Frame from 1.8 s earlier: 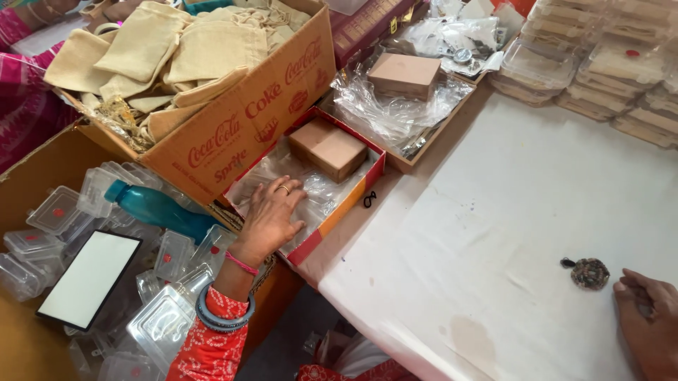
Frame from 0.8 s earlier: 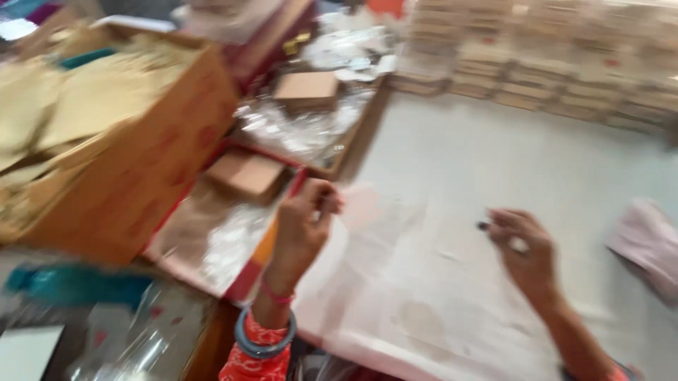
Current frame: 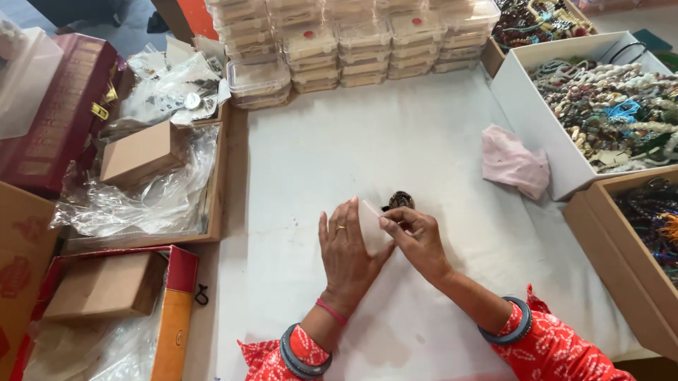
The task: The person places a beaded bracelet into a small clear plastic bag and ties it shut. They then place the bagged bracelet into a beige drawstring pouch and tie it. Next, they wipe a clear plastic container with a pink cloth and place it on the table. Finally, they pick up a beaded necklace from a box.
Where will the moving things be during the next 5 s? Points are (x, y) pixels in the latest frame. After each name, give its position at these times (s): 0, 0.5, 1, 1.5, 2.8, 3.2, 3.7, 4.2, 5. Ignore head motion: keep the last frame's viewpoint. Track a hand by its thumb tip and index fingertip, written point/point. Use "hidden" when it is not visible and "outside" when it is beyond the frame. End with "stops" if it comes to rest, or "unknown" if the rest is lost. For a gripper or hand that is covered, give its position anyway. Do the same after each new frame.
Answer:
left hand: (395, 242)/(354, 199) (391, 236)/(359, 201) (391, 241)/(360, 205) (366, 226)/(364, 227) (382, 237)/(367, 204) (381, 237)/(354, 194) (379, 235)/(362, 204) (374, 231)/(354, 201) (380, 235)/(355, 200)
right hand: (384, 220)/(381, 221) (396, 211)/(382, 216) (382, 223)/(382, 222) (380, 230)/(377, 229) (375, 234)/(379, 233) (375, 231)/(381, 227) (367, 243)/(370, 223) (415, 194)/(411, 177) (400, 218)/(393, 206)

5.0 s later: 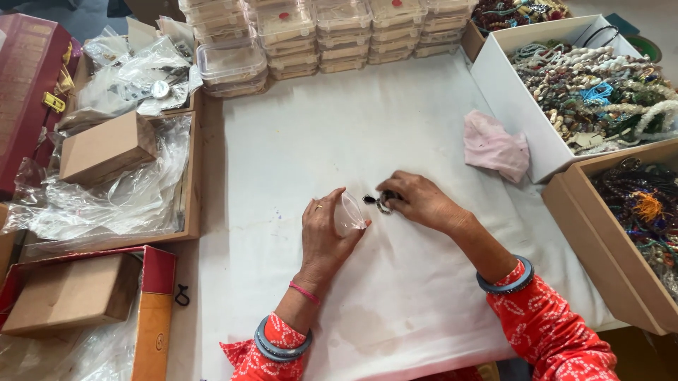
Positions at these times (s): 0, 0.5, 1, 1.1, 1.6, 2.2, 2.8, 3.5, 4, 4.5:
small clear plastic bag: (350, 214) (350, 214) (351, 215) (351, 216) (351, 217) (350, 214) (353, 216) (359, 219) (364, 222) (365, 224)
left hand: (368, 223)/(343, 188) (369, 223)/(344, 188) (369, 224)/(345, 189) (369, 224)/(345, 190) (372, 229)/(346, 188) (370, 226)/(344, 186) (372, 229)/(349, 191) (370, 229)/(353, 199) (372, 232)/(360, 204) (389, 241)/(360, 203)
right hand: (388, 205)/(381, 193) (375, 206)/(371, 197) (394, 208)/(389, 179) (390, 204)/(388, 179) (393, 211)/(389, 199) (385, 215)/(370, 202) (389, 209)/(391, 202) (368, 213)/(371, 207) (377, 211)/(377, 203) (376, 215)/(377, 206)

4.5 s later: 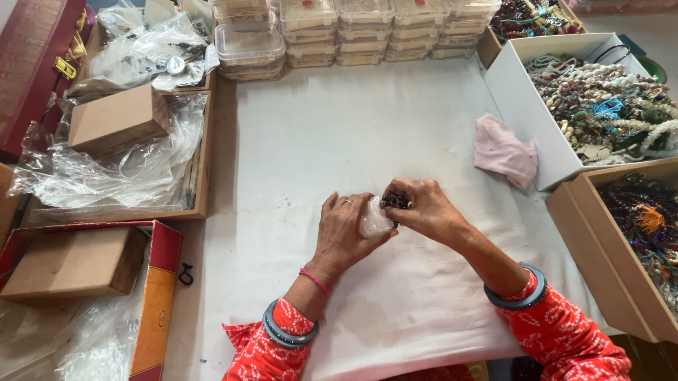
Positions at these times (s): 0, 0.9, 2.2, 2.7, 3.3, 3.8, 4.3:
dark beaded bracelet: (394, 202) (390, 206) (377, 210) (378, 203) (376, 215) (378, 217) (372, 217)
left hand: (397, 236)/(371, 197) (390, 230)/(372, 199) (368, 212)/(377, 187) (364, 212)/(375, 186) (366, 215)/(373, 184) (367, 212)/(375, 208) (366, 206)/(375, 206)
right hand: (387, 210)/(388, 201) (384, 212)/(378, 199) (382, 205)/(371, 186) (396, 199)/(382, 187) (385, 215)/(377, 206) (390, 210)/(377, 197) (376, 215)/(374, 207)

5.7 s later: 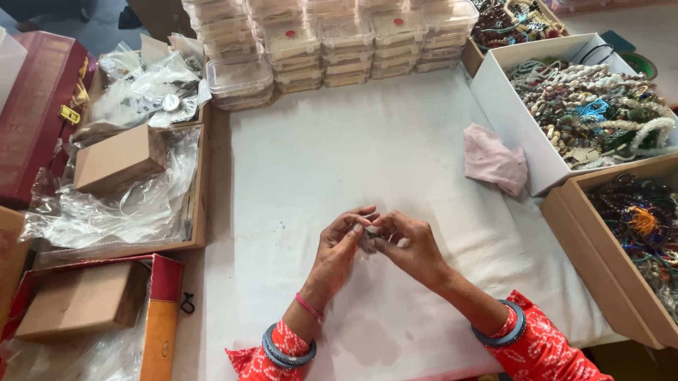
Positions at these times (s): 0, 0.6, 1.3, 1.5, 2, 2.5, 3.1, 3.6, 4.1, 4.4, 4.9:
dark beaded bracelet: (369, 236) (365, 234) (361, 239) (352, 234) (367, 211) (358, 215) (369, 203) (383, 194) stops
small clear plastic bag: (367, 238) (365, 234) (360, 236) (353, 232) (366, 210) (362, 208) (373, 201) (387, 191) stops
left hand: (361, 226)/(369, 226) (352, 222)/(358, 224) (352, 223)/(358, 222) (338, 219)/(345, 218) (323, 214)/(341, 199) (338, 223)/(351, 207) (325, 225)/(327, 216) outside outside outside outside
right hand: (373, 239)/(375, 227) (382, 231)/(382, 221) (374, 234)/(374, 221) (367, 238)/(367, 221) (382, 192)/(384, 191) (380, 188)/(377, 191) (383, 197)/(379, 191) (395, 188)/(394, 173) (394, 191)/(392, 175) stops

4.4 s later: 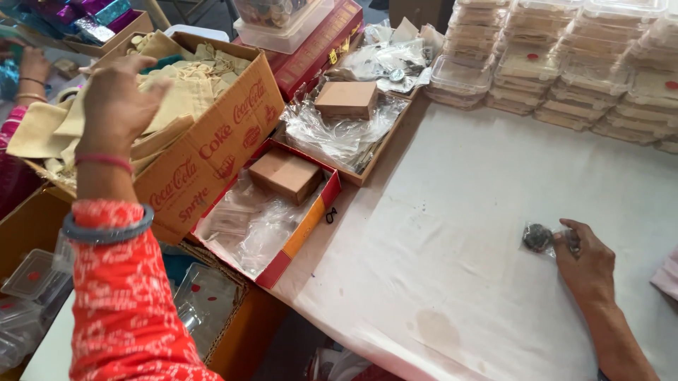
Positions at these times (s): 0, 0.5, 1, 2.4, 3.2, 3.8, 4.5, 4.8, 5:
dark beaded bracelet: (536, 236) (538, 239) (540, 245) (540, 239) (540, 239) (540, 239) (512, 255) stops
small clear plastic bag: (545, 237) (546, 241) (550, 250) (554, 241) (554, 241) (554, 241) (521, 260) stops
beige drawstring pouch: (180, 97) (184, 81) (419, 152) (478, 236) (501, 265) (497, 257) (489, 251) (488, 249) (480, 243)
left hand: (165, 76)/(152, 62) (176, 67)/(172, 64) (393, 139)/(399, 137) (500, 255)/(497, 256) (500, 302)/(524, 225) (495, 280)/(511, 224) (496, 281)/(500, 216) (504, 271)/(495, 231) (494, 254)/(482, 255)
right hand: (556, 236)/(564, 221) (557, 239)/(565, 225) (549, 247)/(563, 235) (505, 260)/(515, 249) (514, 271)/(514, 265) (559, 248)/(586, 248) (525, 264)/(535, 255) (519, 265)/(528, 256) (517, 266)/(528, 259)

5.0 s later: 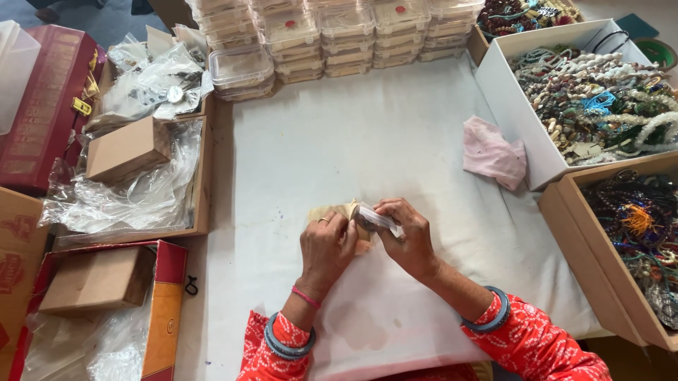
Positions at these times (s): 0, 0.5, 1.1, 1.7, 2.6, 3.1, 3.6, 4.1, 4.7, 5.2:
beige drawstring pouch: (339, 220) (334, 216) (327, 221) (340, 235) (368, 228) (376, 216) (353, 220) (363, 236) (358, 218) (358, 224)
left hand: (354, 222)/(346, 230) (356, 223)/(350, 232) (359, 226)/(355, 235) (379, 241)/(373, 249) (335, 211)/(360, 205) (354, 222)/(364, 210) (366, 229)/(376, 232) (386, 249)/(391, 258) (356, 223)/(364, 211) (365, 230)/(379, 229)
right hand: (376, 221)/(379, 211) (377, 217)/(384, 219) (364, 234)/(368, 232) (374, 253)/(368, 242) (380, 238)/(379, 210) (397, 215)/(391, 214) (373, 227)/(372, 215) (374, 248)/(364, 224) (376, 225)/(369, 214) (373, 224)/(368, 213)

